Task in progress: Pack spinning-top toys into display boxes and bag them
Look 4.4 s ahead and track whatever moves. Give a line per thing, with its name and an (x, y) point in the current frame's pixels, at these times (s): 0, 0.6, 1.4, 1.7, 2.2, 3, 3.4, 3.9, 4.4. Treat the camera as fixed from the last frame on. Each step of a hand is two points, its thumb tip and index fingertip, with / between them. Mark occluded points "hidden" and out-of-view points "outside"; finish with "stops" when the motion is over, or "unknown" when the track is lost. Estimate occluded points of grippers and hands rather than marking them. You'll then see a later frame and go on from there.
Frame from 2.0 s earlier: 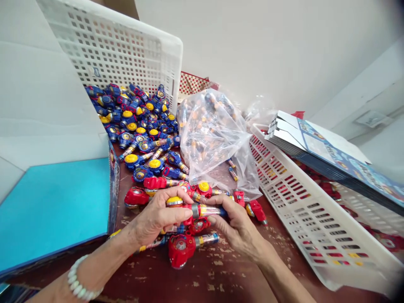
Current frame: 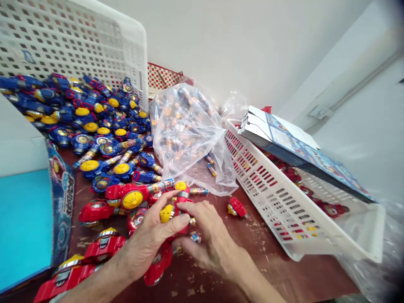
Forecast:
red spinning-top toy: (173, 212) (154, 212) (161, 233) (154, 228) (155, 233) hidden hidden (170, 203) (170, 203)
red spinning-top toy: (237, 208) (237, 208) (237, 208) (237, 208) (237, 208) (236, 203) (172, 207) (149, 191) (155, 197)
candy tube with blue cap: (212, 170) (210, 164) (191, 218) (188, 223) (188, 232) hidden hidden (182, 190) hidden
candy tube with blue cap: hidden hidden (208, 161) (208, 161) (208, 161) (208, 161) (208, 161) (208, 158) (191, 207)
left hand: (188, 214)/(183, 190) (164, 204)/(163, 196) (166, 238)/(172, 227) (160, 229)/(164, 220) (163, 239)/(166, 229) (189, 216)/(195, 198) (192, 217)/(185, 194) (152, 186)/(152, 182) (161, 187)/(156, 183)
right hand: (186, 227)/(187, 197) (206, 168)/(208, 161) (188, 210)/(191, 213) (187, 233)/(186, 222) (191, 235)/(188, 226) (228, 203)/(233, 192) (200, 172)/(191, 177) (202, 160)/(204, 156) (191, 208)/(192, 203)

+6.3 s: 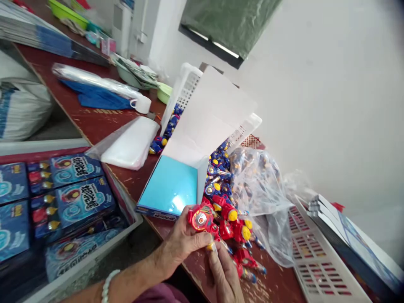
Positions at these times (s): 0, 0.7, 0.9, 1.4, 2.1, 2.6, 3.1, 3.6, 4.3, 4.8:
red spinning-top toy: (230, 214) (230, 214) (230, 214) (230, 214) (230, 214) (230, 214) (230, 214) (223, 203) (200, 167) (199, 167)
red spinning-top toy: (201, 220) (185, 194) (185, 188) (176, 150) (182, 154) (183, 160) stops
candy tube with blue cap: (211, 247) (151, 220) (157, 190) (164, 149) (173, 152) hidden hidden hidden hidden hidden
open display box with blue insert: (173, 183) (173, 183) (173, 183) (174, 188) (176, 198) (178, 190) (181, 192) stops
left hand: (213, 235)/(204, 212) (178, 197)/(187, 184) (180, 190)/(175, 170) (180, 225)/(188, 198) (183, 224)/(195, 218) (179, 230)/(195, 214) (203, 217)/(214, 203) (212, 200)/(210, 210) (188, 203)/(189, 194) (191, 210)/(193, 202)
right hand: (210, 256)/(202, 245) (181, 208)/(182, 175) (179, 186)/(180, 174) (176, 151)/(176, 139) (179, 159)/(177, 146) (208, 168)/(206, 159) (230, 198)/(234, 188) (232, 207)/(224, 176) (195, 171)/(201, 157) (209, 186)/(212, 172)

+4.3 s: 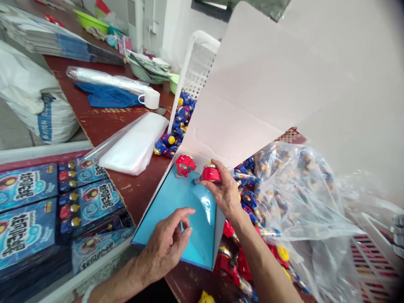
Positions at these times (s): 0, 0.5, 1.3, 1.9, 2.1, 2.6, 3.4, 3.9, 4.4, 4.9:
red spinning-top toy: (206, 299) (206, 299) (256, 274) (230, 194) (224, 177) (227, 178) (222, 183) stops
red spinning-top toy: outside outside outside outside outside outside outside outside outside (265, 273)
red spinning-top toy: (225, 263) (225, 263) (225, 263) (225, 263) (225, 263) (225, 263) (225, 263) (228, 290) outside outside
left hand: (190, 229)/(193, 213) (193, 240)/(198, 226) outside/(230, 264) (215, 184)/(220, 172) (208, 173)/(213, 168) (205, 171)/(211, 167) (217, 201)/(225, 192) (233, 279)/(236, 275) outside outside
right hand: (202, 180)/(210, 161) (222, 205)/(226, 184) (254, 300)/(263, 253) unknown

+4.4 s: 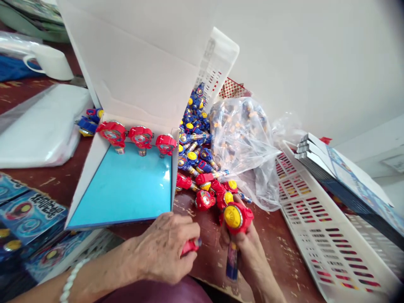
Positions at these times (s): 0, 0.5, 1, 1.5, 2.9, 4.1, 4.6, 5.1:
red spinning-top toy: (208, 223) (190, 195) (162, 150) (133, 162) (143, 154) stops
red spinning-top toy: (188, 247) (158, 260) (148, 260) hidden (105, 175) (137, 177) stops
red spinning-top toy: (205, 200) (205, 200) (205, 200) (205, 200) (205, 200) (215, 176) (190, 204) (139, 204)
left hand: (193, 249)/(196, 243) (176, 248)/(176, 244) (150, 282)/(151, 269) unknown

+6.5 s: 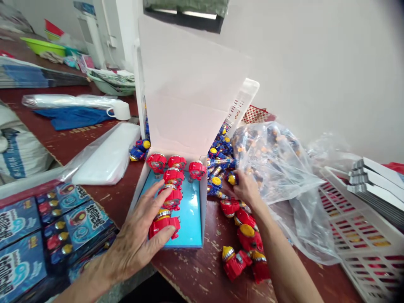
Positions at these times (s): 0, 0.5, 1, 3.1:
blue spinning-top toy: (234, 179) (215, 185) hidden (155, 183)
left hand: (168, 222)/(171, 190) (183, 226)/(180, 184) unknown
right hand: (236, 184)/(233, 174) (212, 197)/(225, 165) (214, 183)/(209, 169) unknown

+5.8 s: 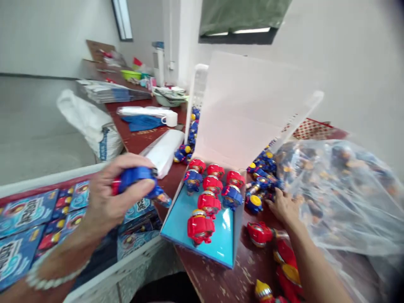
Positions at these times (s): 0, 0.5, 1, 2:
blue spinning-top toy: (136, 182) (168, 192) (181, 201) (183, 193)
left hand: (149, 177)/(148, 168) (181, 194)/(181, 184) (191, 205)/(194, 196) (216, 243)/(227, 221)

